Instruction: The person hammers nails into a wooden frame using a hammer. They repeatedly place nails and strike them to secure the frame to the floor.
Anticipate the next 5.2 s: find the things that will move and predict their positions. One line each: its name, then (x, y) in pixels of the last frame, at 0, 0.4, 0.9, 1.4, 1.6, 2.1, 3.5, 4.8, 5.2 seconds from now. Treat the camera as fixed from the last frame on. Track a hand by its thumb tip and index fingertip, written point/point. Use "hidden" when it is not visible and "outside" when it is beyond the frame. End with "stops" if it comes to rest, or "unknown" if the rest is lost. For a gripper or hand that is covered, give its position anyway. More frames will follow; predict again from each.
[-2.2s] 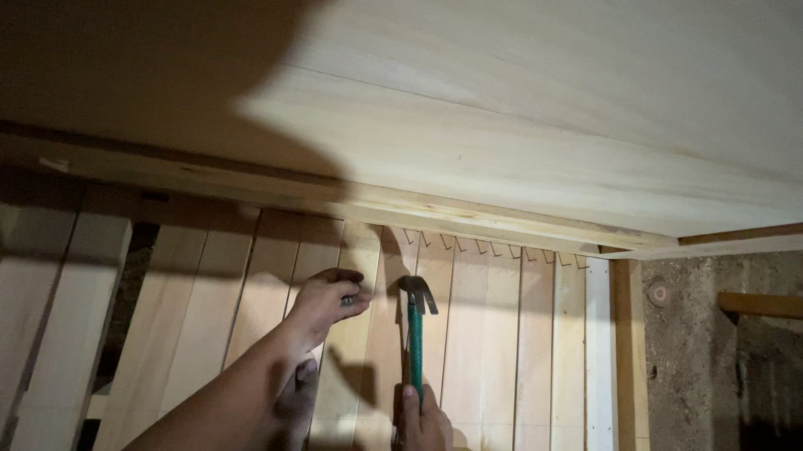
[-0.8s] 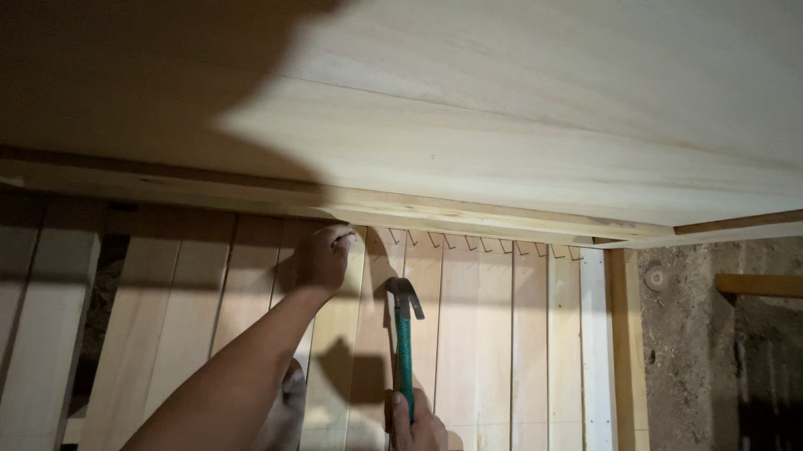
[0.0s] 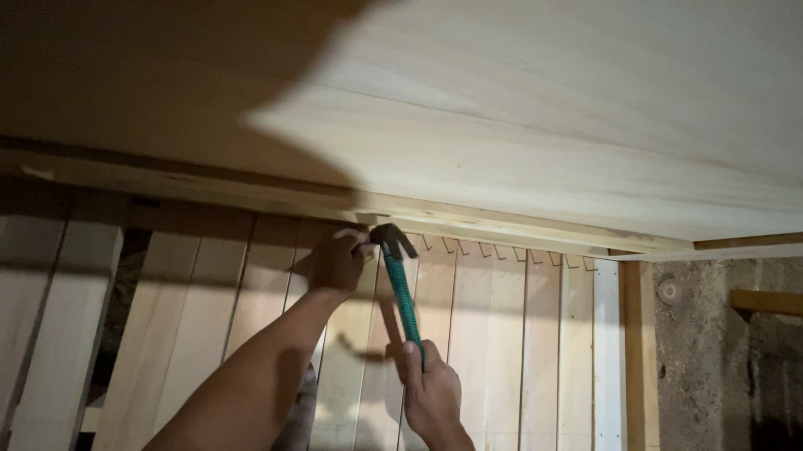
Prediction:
green-handled claw hammer: (400, 288) (405, 285) (407, 299) (405, 337) (408, 339) (404, 338) (404, 339) (390, 283) (385, 276)
left hand: (366, 245)/(366, 236) (364, 245)/(364, 239) (368, 277)/(343, 272) (352, 313)/(358, 297) (355, 301)/(360, 288) (343, 243)/(344, 246) (343, 232)/(339, 230) (349, 256)/(336, 248) (357, 288)/(327, 282)
right hand: (412, 344)/(409, 364) (414, 349)/(409, 362) (414, 356)/(412, 368) (409, 389)/(402, 399) (410, 389)/(402, 395) (410, 391)/(400, 398) (408, 389)/(403, 399) (399, 349)/(399, 361) (398, 328)/(406, 342)

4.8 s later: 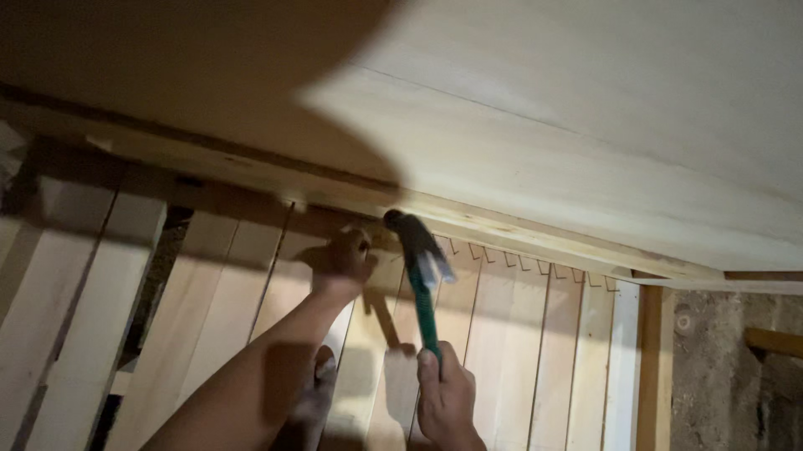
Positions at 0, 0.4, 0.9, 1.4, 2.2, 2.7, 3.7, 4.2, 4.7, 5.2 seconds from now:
green-handled claw hammer: (420, 288) (413, 281) (416, 340) (417, 338) (419, 340) (419, 339) (394, 280) (400, 277) (404, 289) (404, 331)
bunch of nails: hidden hidden (339, 316) (345, 314) hidden hidden hidden hidden (324, 298) (316, 304)
left hand: (378, 258)/(365, 249) (385, 290)/(355, 281) (344, 296)/(352, 293) (359, 304)/(360, 294) (362, 229)/(361, 225) (360, 227)/(358, 225) (364, 235)/(360, 232) (361, 230)/(359, 229) (327, 281)/(331, 276) (334, 307)/(341, 293)
right hand: (425, 352)/(422, 365) (422, 332)/(427, 347) (419, 388)/(404, 396) (417, 388)/(407, 394) (421, 389)/(409, 397) (417, 390)/(408, 398) (402, 332)/(397, 350) (407, 333)/(399, 344) (409, 343)/(401, 351) (408, 380)/(398, 391)

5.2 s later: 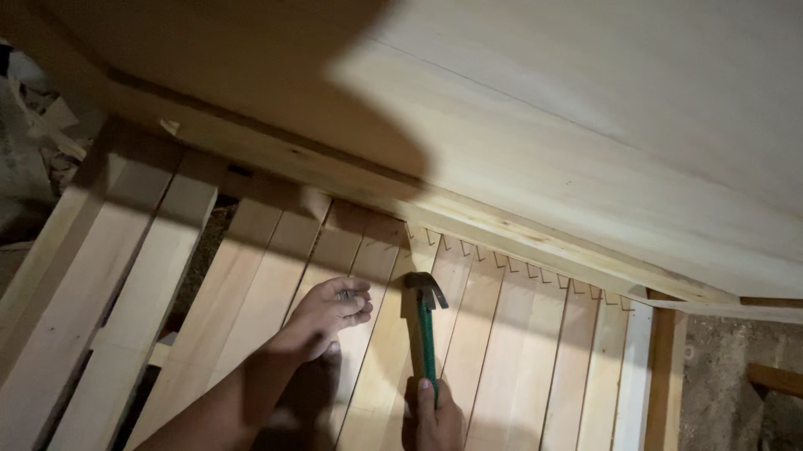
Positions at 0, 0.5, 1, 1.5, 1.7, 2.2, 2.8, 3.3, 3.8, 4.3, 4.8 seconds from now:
green-handled claw hammer: (425, 331) (425, 333) (425, 331) (425, 333) (426, 334) (425, 335) (425, 336) (426, 335) (416, 288) (406, 269) (449, 270)
bunch of nails: (344, 296) (355, 317) (361, 316) hidden hidden hidden hidden hidden hidden hidden hidden
thin steel nail: hidden hidden (385, 288) (375, 268) (373, 261) (368, 244) (362, 224) (364, 223) (367, 224) (367, 221) hidden
left hand: (361, 300)/(368, 287) (367, 295)/(377, 297) (378, 294)/(390, 295) (373, 274)/(376, 274) (370, 263)/(366, 264) (362, 269)/(366, 266) (365, 224)/(368, 220) (368, 225)/(370, 221) (368, 228)/(369, 222) (367, 226)/(369, 221) (364, 272)/(345, 255)
right hand: (428, 378)/(416, 389) (426, 380)/(419, 386) (426, 378)/(417, 394) (426, 381)/(418, 396) (425, 381)/(418, 393) (425, 382)/(420, 392) (424, 384)/(419, 399) (424, 385)/(419, 395) (422, 348)/(413, 356) (410, 320)/(407, 326) (434, 338)/(424, 336)

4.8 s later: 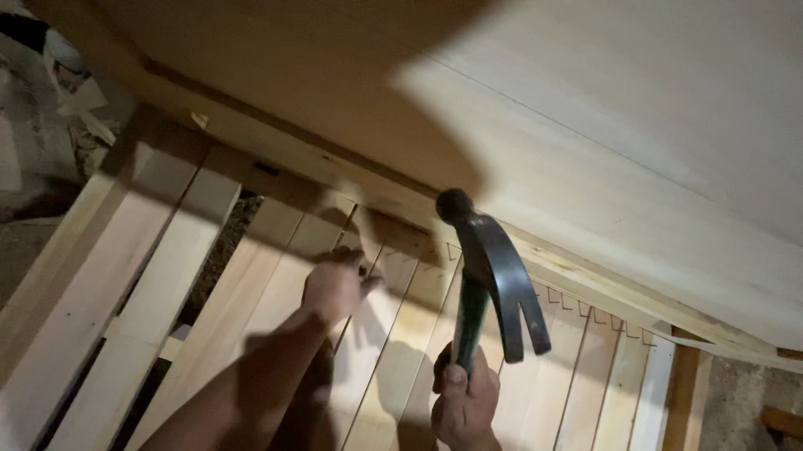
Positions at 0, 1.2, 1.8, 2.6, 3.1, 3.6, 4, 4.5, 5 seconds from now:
green-handled claw hammer: (474, 294) (423, 341) (420, 338) (417, 339) (418, 341) (421, 300) (413, 273) (414, 277) (443, 277)
left hand: (380, 282)/(362, 263) (353, 253)/(365, 245) (366, 240)/(361, 239) (373, 228)/(373, 223) (373, 226)/(373, 222) (377, 230)/(380, 225) (373, 229)/(377, 225) (369, 269)/(354, 259) (374, 270)/(353, 264)
right hand: (455, 365)/(443, 360) (422, 386)/(411, 397) (421, 388)/(407, 400) (417, 392)/(406, 404) (414, 392)/(408, 404) (428, 360)/(414, 370) (422, 329)/(416, 346) (426, 331)/(426, 343) (438, 339)/(426, 344)

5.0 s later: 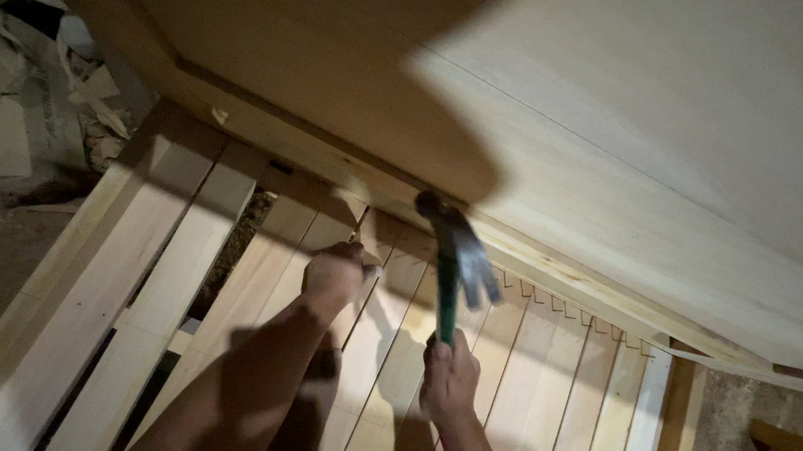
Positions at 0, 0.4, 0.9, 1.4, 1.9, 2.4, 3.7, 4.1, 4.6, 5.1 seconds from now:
green-handled claw hammer: (448, 278) (423, 315) (418, 328) (418, 330) (419, 336) (422, 339) (420, 337) (415, 293) (405, 273) (456, 296)
left hand: (378, 269)/(357, 262) (365, 256)/(357, 257) (351, 290)/(361, 281) (352, 271)/(359, 266) (360, 254)/(363, 244) (357, 256)/(358, 247) (364, 224)/(364, 220) (365, 225)/(368, 221) (364, 225)/(368, 223) (355, 256)/(348, 248)
right hand: (442, 339)/(430, 344) (430, 369)/(410, 379) (421, 377)/(419, 383) (420, 380)/(417, 386) (423, 383)/(411, 394) (427, 382)/(414, 396) (426, 390)/(414, 394) (423, 351)/(414, 362) (412, 326)/(410, 337) (444, 368)/(426, 361)

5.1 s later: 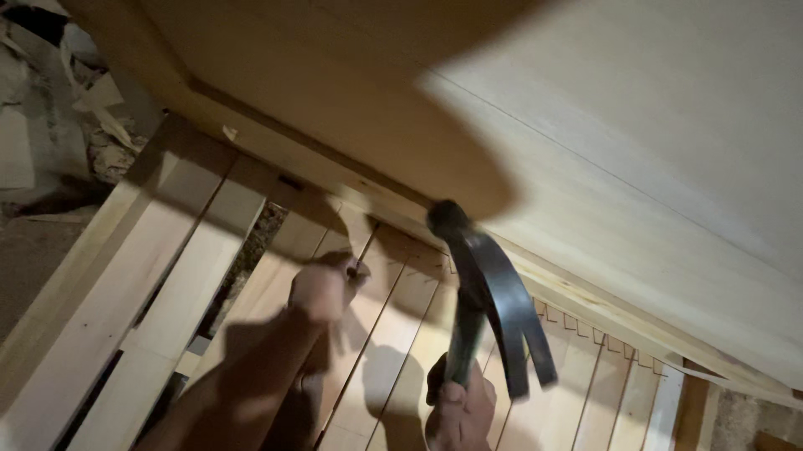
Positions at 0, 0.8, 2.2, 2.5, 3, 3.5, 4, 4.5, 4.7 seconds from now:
green-handled claw hammer: (469, 313) (426, 290) (436, 300) (435, 306) (421, 349) (418, 350) (416, 283) (392, 274) (401, 271)
left hand: (364, 269)/(356, 261) (366, 274)/(353, 274) (382, 351)/(392, 354) (373, 315)/(378, 311) (355, 228)/(359, 221) (347, 229)/(356, 220) (347, 232)/(356, 224) stops
right hand: (459, 387)/(439, 379) (432, 343)/(420, 360) (401, 367)/(400, 369) (411, 367)/(409, 372) (413, 407)/(413, 411) (411, 408)/(413, 411) (417, 344)/(410, 343) (397, 327)/(404, 338) (408, 330)/(407, 342)

